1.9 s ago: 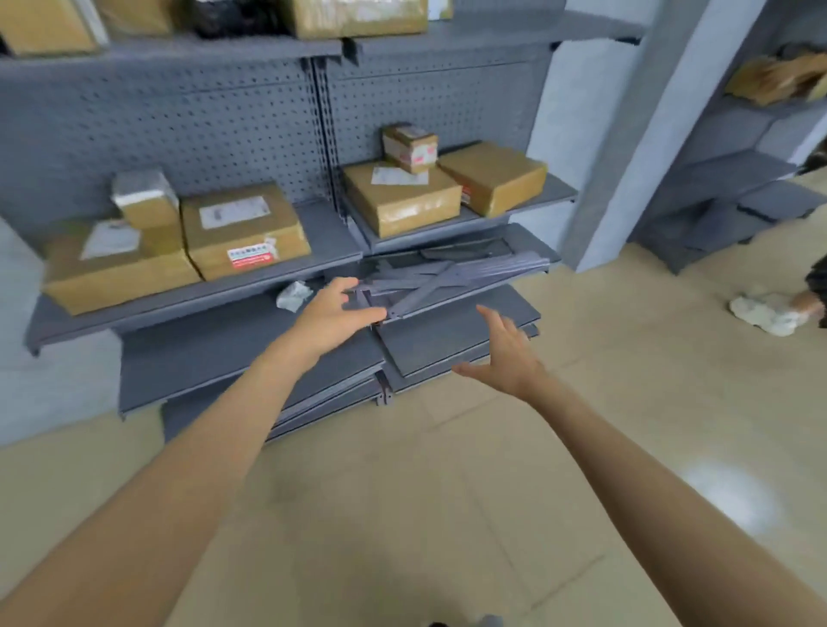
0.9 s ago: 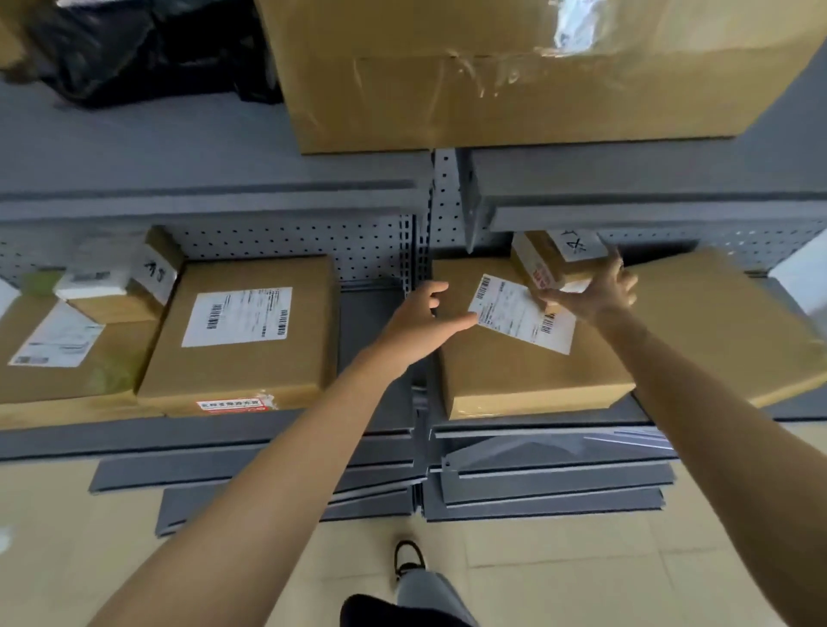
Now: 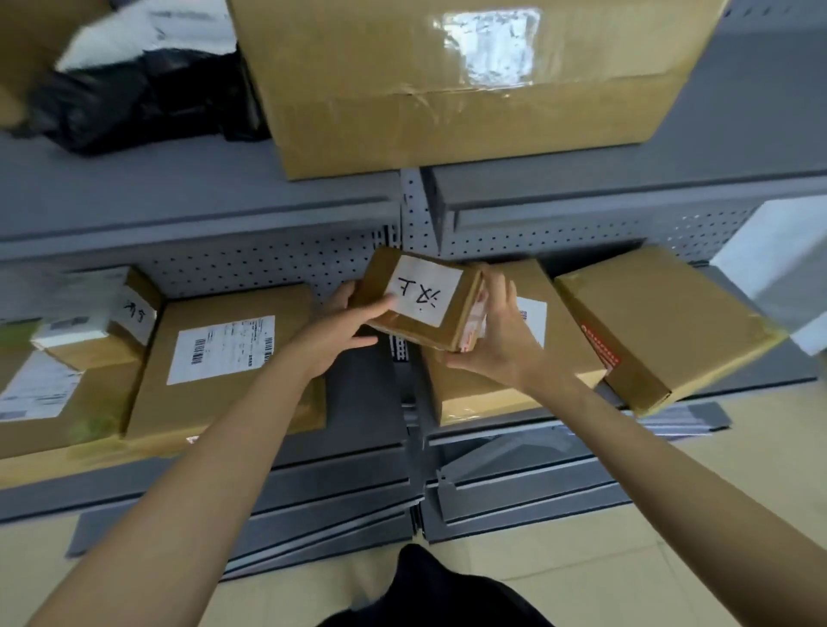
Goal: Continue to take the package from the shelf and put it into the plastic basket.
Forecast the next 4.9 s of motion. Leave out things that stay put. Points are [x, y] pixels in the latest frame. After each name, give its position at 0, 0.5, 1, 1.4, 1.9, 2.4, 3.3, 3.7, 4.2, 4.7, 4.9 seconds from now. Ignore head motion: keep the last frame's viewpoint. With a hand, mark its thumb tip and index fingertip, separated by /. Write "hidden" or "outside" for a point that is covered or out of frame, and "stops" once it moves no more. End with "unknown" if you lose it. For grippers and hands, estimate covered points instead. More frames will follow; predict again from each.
small cardboard box with red-lettered tape: [421, 300] [360, 361] [368, 361] [374, 329] [560, 462] hidden hidden hidden hidden hidden hidden
left hand: [399, 298]/[384, 284] [324, 369]/[329, 331] [331, 377]/[341, 361] [363, 353]/[352, 309] [527, 450]/[558, 418] unknown
right hand: [436, 357]/[464, 269] [348, 421]/[415, 330] [389, 414]/[402, 352] [377, 391]/[403, 341] [540, 522]/[689, 474] unknown

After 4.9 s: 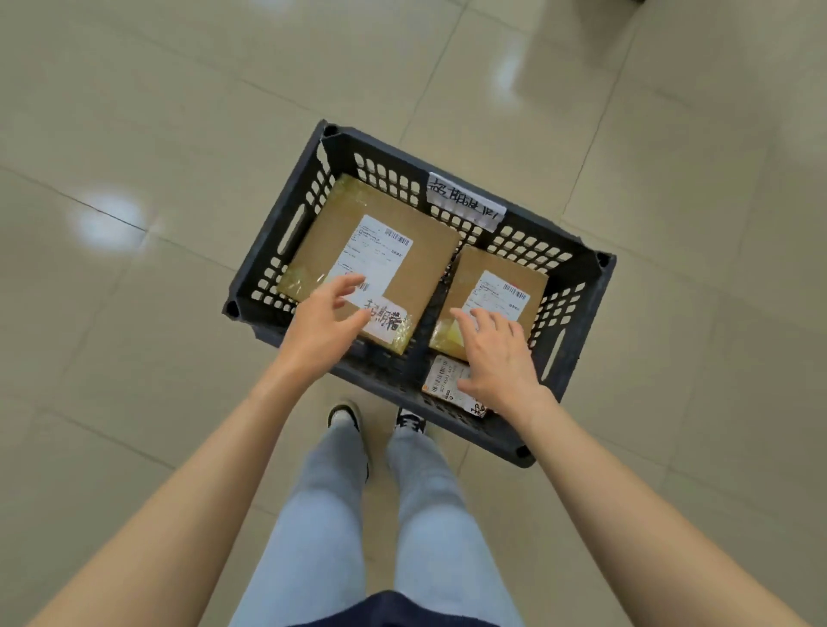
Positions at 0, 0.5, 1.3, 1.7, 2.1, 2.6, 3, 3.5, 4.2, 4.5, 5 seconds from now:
left hand: [370, 305]/[366, 271] outside unknown
right hand: [459, 372]/[452, 306] [135, 509]/[38, 455] outside unknown

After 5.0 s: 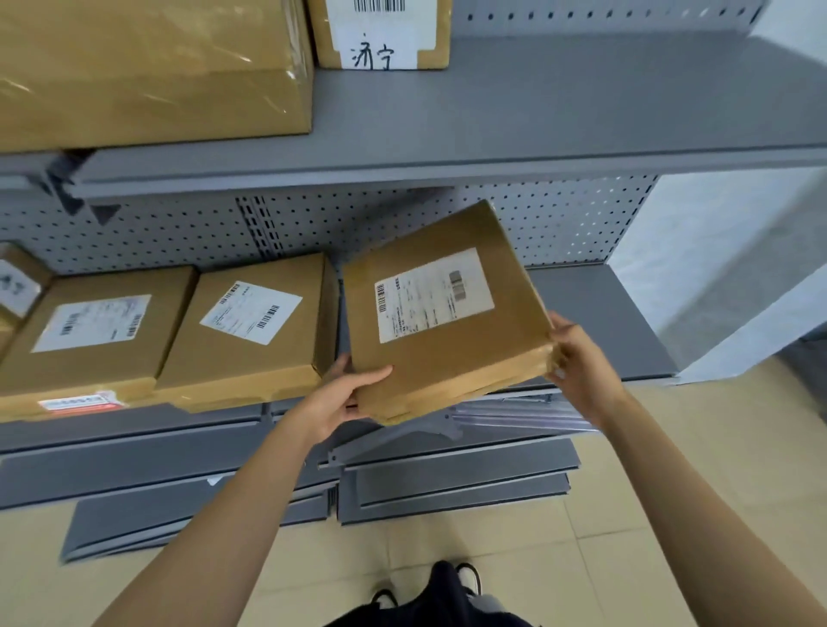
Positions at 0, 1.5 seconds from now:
cardboard box with red side sticker: [446, 314] [411, 305]
left hand: [392, 372]/[378, 351] [375, 356]/[339, 333]
right hand: [543, 336]/[526, 314] [375, 351]/[373, 353]

